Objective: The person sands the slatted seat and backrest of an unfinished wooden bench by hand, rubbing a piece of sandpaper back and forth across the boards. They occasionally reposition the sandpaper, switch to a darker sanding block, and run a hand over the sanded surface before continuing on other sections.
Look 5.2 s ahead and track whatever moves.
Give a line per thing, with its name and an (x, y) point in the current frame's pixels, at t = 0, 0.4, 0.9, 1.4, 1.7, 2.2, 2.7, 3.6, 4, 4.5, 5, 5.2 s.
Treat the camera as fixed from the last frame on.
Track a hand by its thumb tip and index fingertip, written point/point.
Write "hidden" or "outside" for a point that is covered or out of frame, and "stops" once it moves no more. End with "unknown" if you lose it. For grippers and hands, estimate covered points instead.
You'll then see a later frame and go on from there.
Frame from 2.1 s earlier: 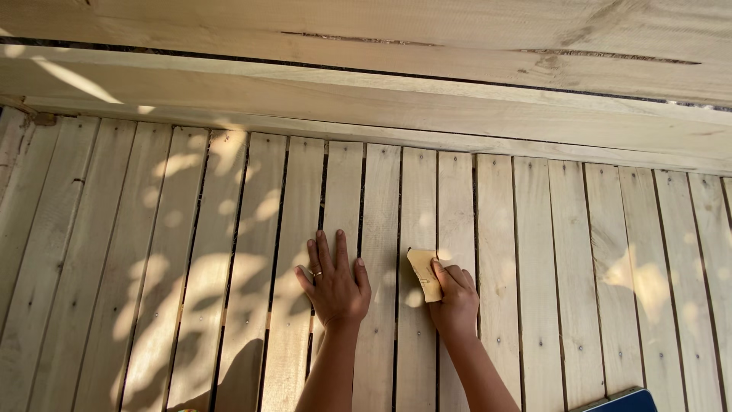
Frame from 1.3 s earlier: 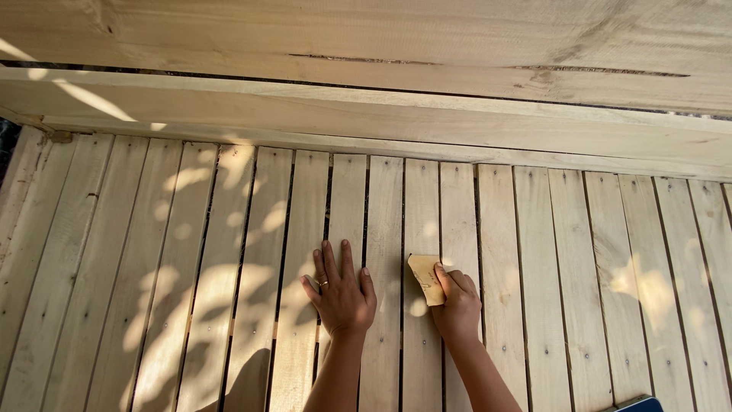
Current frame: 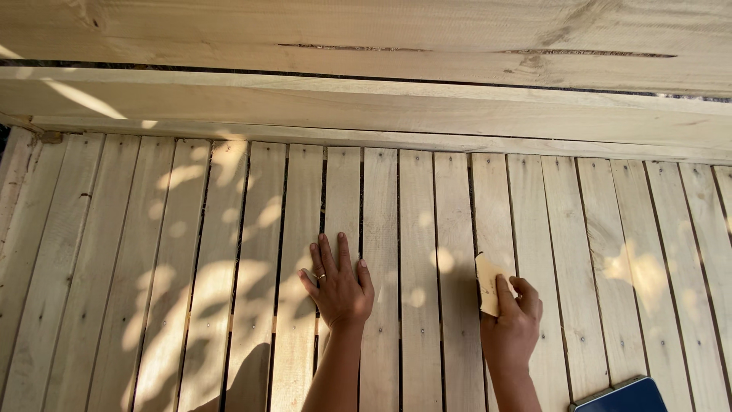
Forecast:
tan-backed black sandpaper: (491, 285) (435, 171) (392, 224) (386, 331) (364, 234) (345, 186) (357, 225) (282, 131) (261, 156) (262, 168) (271, 173) (269, 176)
left hand: (359, 263)/(339, 236) (356, 263)/(337, 236) (348, 256)/(334, 227) (312, 246)/(314, 239) (302, 242)/(301, 203) (306, 217)/(298, 187) (281, 221)/(272, 181) (205, 130)/(156, 87) (184, 110)/(192, 99) (227, 131)/(233, 136) (213, 129)/(228, 139) (211, 132)/(228, 140)
right hand: (494, 306)/(494, 273) (418, 190)/(426, 157) (380, 241)/(377, 206) (375, 347)/(371, 307) (353, 255)/(355, 222) (335, 209)/(334, 180) (349, 241)/(346, 210) (286, 121)/(287, 144) (282, 130)/(267, 144) (274, 145)/(256, 142) (290, 145)/(275, 141) (288, 146)/(272, 144)

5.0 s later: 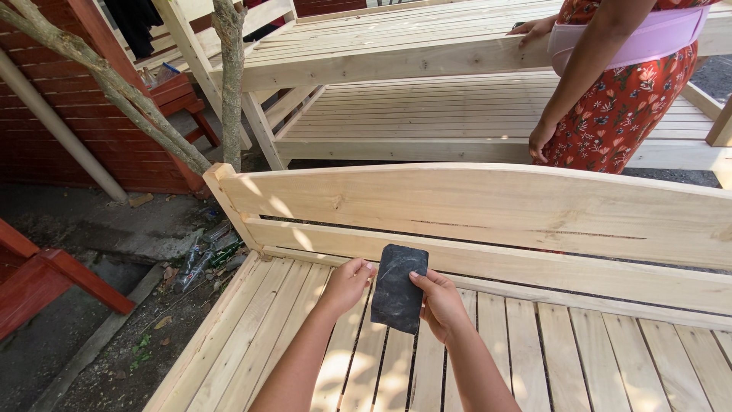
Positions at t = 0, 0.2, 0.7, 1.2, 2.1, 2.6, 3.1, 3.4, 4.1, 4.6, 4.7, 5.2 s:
tan-backed black sandpaper: (399, 288) (398, 290) (395, 291) (391, 294) (386, 384) (398, 312) outside (385, 305) (395, 305) (401, 325) (402, 306) (407, 376)
left hand: (369, 264)/(374, 271) (368, 265)/(373, 272) (367, 266)/(373, 271) (362, 268)/(368, 276) (409, 398)/(410, 375) (421, 319)/(420, 302) outside (407, 306)/(404, 290) (417, 307)/(413, 291) (425, 328)/(423, 312) (426, 304)/(424, 290) (434, 383)/(431, 360)
right hand: (412, 274)/(404, 271) (411, 274)/(403, 273) (409, 276)/(399, 274) (404, 280)/(395, 278) (462, 352)/(467, 332) (457, 370)/(463, 343) (453, 370)/(460, 343) (455, 372)/(462, 345) (455, 373)/(462, 346) (455, 374)/(462, 347) (456, 375)/(461, 349) (470, 383)/(466, 353)

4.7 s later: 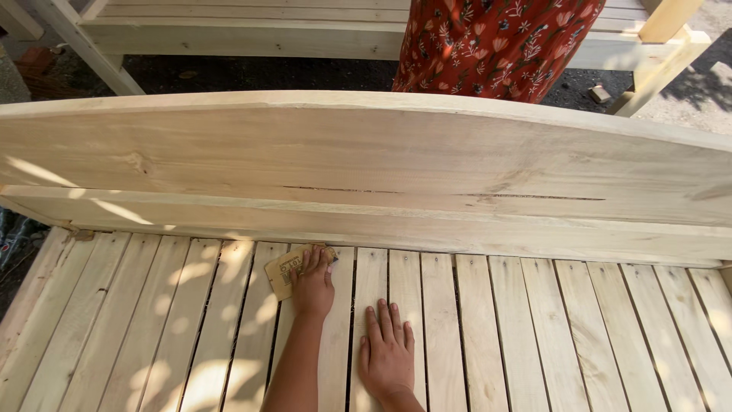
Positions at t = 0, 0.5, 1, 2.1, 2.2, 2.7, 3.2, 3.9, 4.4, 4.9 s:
tan-backed black sandpaper: (300, 269) (312, 345) (309, 325) (313, 322) (312, 322) (314, 320) (315, 318) (300, 319) outside (269, 351)
left hand: (329, 263)/(326, 244) (342, 347)/(339, 320) (344, 327)/(337, 302) (346, 325)/(338, 299) (346, 325)/(338, 299) (349, 324)/(339, 297) (348, 325)/(336, 299) (331, 322)/(324, 294) outside/(307, 383) (302, 350)/(294, 318)
right hand: (365, 341)/(371, 308) (380, 350)/(376, 316) (375, 353)/(371, 320) (377, 344)/(373, 314) (377, 344)/(373, 313) (379, 341)/(375, 309) (369, 326)/(372, 299) (368, 326)/(368, 300) stops

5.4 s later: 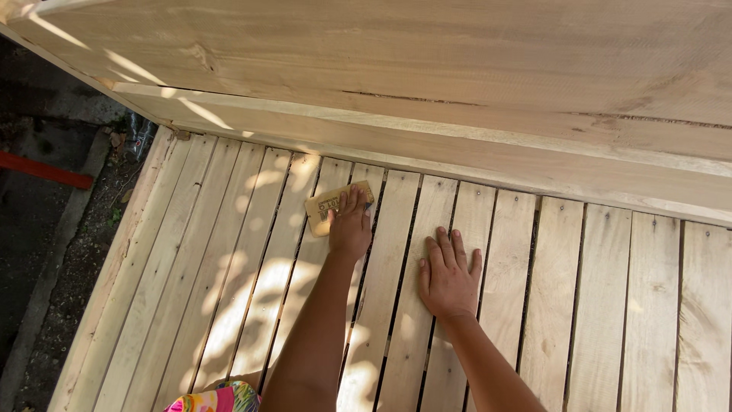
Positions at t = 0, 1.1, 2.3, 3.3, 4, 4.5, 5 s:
tan-backed black sandpaper: (339, 206) (359, 325) (380, 229) (373, 299) (371, 290) (364, 303) (377, 203)
left hand: (369, 206)/(365, 182) (388, 341)/(385, 308) (410, 241)/(406, 216) (404, 316)/(401, 285) (402, 301)/(399, 271) (396, 317)/(394, 285) (407, 207)/(404, 183)

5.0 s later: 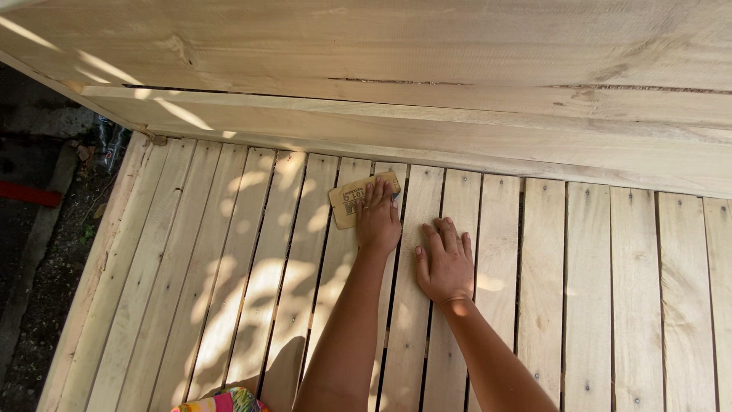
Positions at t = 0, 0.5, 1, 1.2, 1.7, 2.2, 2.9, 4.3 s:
tan-backed black sandpaper: (364, 197) (357, 271) (394, 277) (394, 213) (406, 255) (429, 248) (432, 203) (424, 195)
left hand: (394, 198)/(389, 176) (383, 267)/(380, 256) (369, 244)/(381, 250) (353, 260)/(354, 255) (348, 274)/(330, 249) (355, 276)/(337, 251) (386, 240)/(371, 210) (377, 231)/(367, 206)
right hand: (420, 247)/(426, 225) (417, 227)/(427, 205) (386, 264)/(383, 268) (407, 236)/(401, 220) (401, 282)/(397, 243) (424, 250)/(427, 230) (431, 219)/(437, 185) (422, 214)/(429, 181)

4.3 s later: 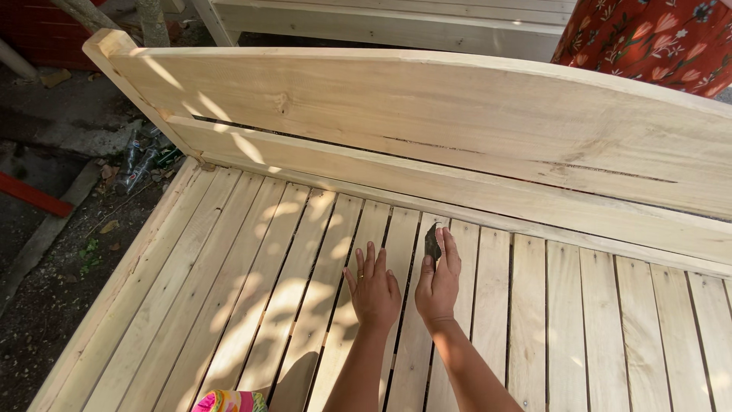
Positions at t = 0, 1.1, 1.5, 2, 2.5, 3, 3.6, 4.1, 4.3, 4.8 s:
tan-backed black sandpaper: (433, 244) (418, 269) (415, 236) (373, 247) (304, 273) (445, 223) (438, 191) (400, 287) (401, 247) (410, 287)
colorful floral handbag with pink bow: (230, 403) (230, 403) (230, 403) (230, 403) outside (411, 317) (560, 317) (514, 300) stops
left hand: (388, 272)/(381, 250) (390, 293)/(385, 270) (397, 267)/(392, 240) (349, 286)/(342, 262) outside/(198, 406) (416, 306)/(435, 294) (442, 312)/(460, 291) (331, 276)/(321, 255) (335, 286)/(325, 265) (338, 287)/(329, 268)
right hand: (431, 259)/(438, 233) (426, 270)/(420, 282) (416, 247)/(414, 256) (381, 241)/(373, 257) (306, 260)/(300, 283) (453, 206)/(452, 228) (437, 204)/(443, 197) (383, 302)/(391, 272) (385, 257)/(394, 229) (396, 297)/(405, 266)

